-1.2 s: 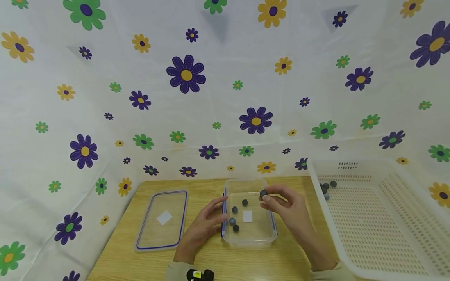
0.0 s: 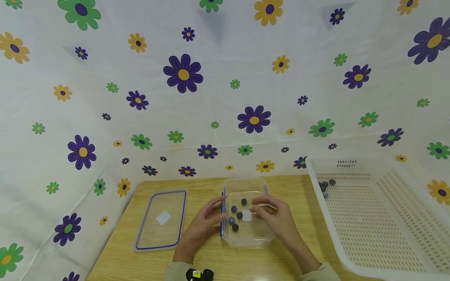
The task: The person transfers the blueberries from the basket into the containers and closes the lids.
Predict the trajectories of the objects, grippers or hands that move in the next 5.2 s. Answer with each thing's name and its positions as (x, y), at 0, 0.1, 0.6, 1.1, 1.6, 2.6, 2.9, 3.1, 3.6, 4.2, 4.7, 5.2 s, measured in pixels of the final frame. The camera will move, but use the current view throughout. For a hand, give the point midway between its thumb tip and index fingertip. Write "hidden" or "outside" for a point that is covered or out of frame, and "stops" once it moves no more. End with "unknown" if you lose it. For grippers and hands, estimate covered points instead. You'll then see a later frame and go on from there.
dusty blue blueberry: (332, 182) (332, 182) (332, 182) (332, 182) (332, 182) (332, 182) (333, 185) (335, 187) (342, 179) (348, 165) (338, 167) (313, 174)
right hand: (254, 202) (254, 202) (259, 191) (297, 157) (323, 155) (330, 179) (331, 183) (332, 184) (338, 176) (344, 163) (335, 165) (312, 173)

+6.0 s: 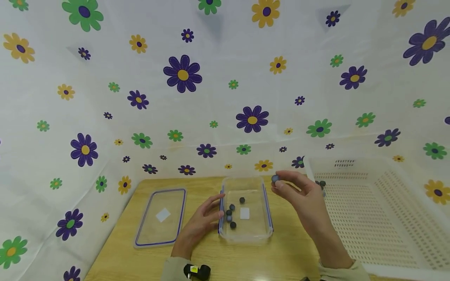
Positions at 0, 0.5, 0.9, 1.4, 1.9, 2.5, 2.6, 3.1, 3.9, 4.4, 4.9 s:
dusty blue blueberry: (275, 179) (248, 187) (245, 196) (244, 199) (235, 221) stops
right hand: (276, 178) (251, 185) (247, 194) (247, 196) (251, 192) (280, 167) (288, 163) (314, 159) (322, 187) (321, 194) (326, 186)

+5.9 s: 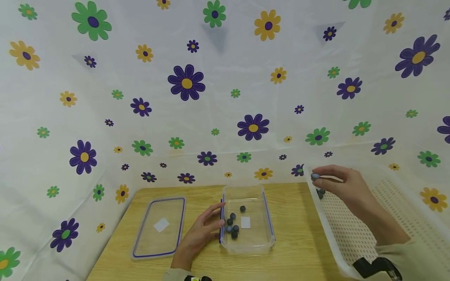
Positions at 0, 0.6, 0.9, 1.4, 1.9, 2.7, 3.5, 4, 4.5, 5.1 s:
light blue blueberry: (315, 176) (298, 178) (291, 179) (266, 191) (253, 206) (236, 222) stops
right hand: (313, 176) (298, 178) (290, 180) (267, 191) (254, 204) (250, 206) (261, 190) (302, 157) (319, 158) (321, 178)

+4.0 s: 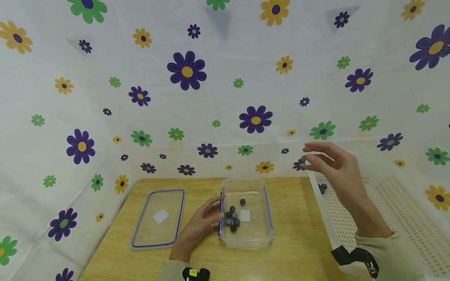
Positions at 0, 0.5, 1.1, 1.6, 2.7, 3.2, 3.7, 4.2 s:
dark blueberry: (324, 187) (324, 187) (324, 187) (325, 187) (333, 180) (338, 167) (330, 162) (299, 172)
right hand: (306, 152) (323, 154) (324, 174) (323, 186) (331, 179) (335, 165) (328, 160) (299, 171)

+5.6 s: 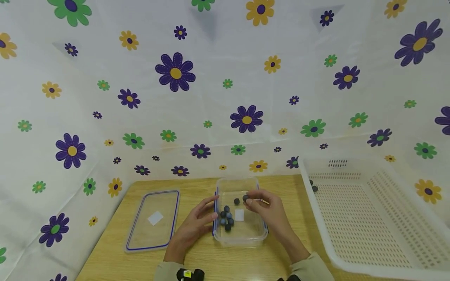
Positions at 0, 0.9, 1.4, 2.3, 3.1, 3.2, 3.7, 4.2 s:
dark blueberry: (246, 198) (224, 201) stops
dark blueberry: (315, 188) (315, 188) (315, 188) (315, 188) (314, 190) (314, 190) (318, 182) (319, 171)
right hand: (248, 196) (248, 191) (295, 159) (315, 171) (312, 188) (312, 188) (316, 181) (317, 168)

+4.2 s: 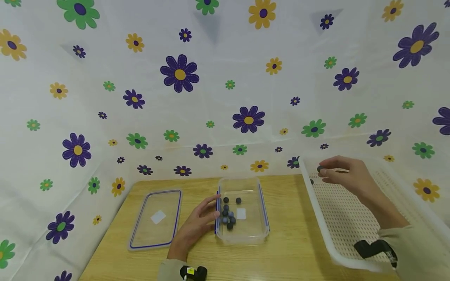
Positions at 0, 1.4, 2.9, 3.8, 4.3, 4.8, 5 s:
dark blueberry: (320, 169) (258, 178) (242, 206) hidden hidden hidden hidden
right hand: (318, 168) (261, 178) (249, 195) (296, 155) (314, 153) (313, 176) (310, 180)

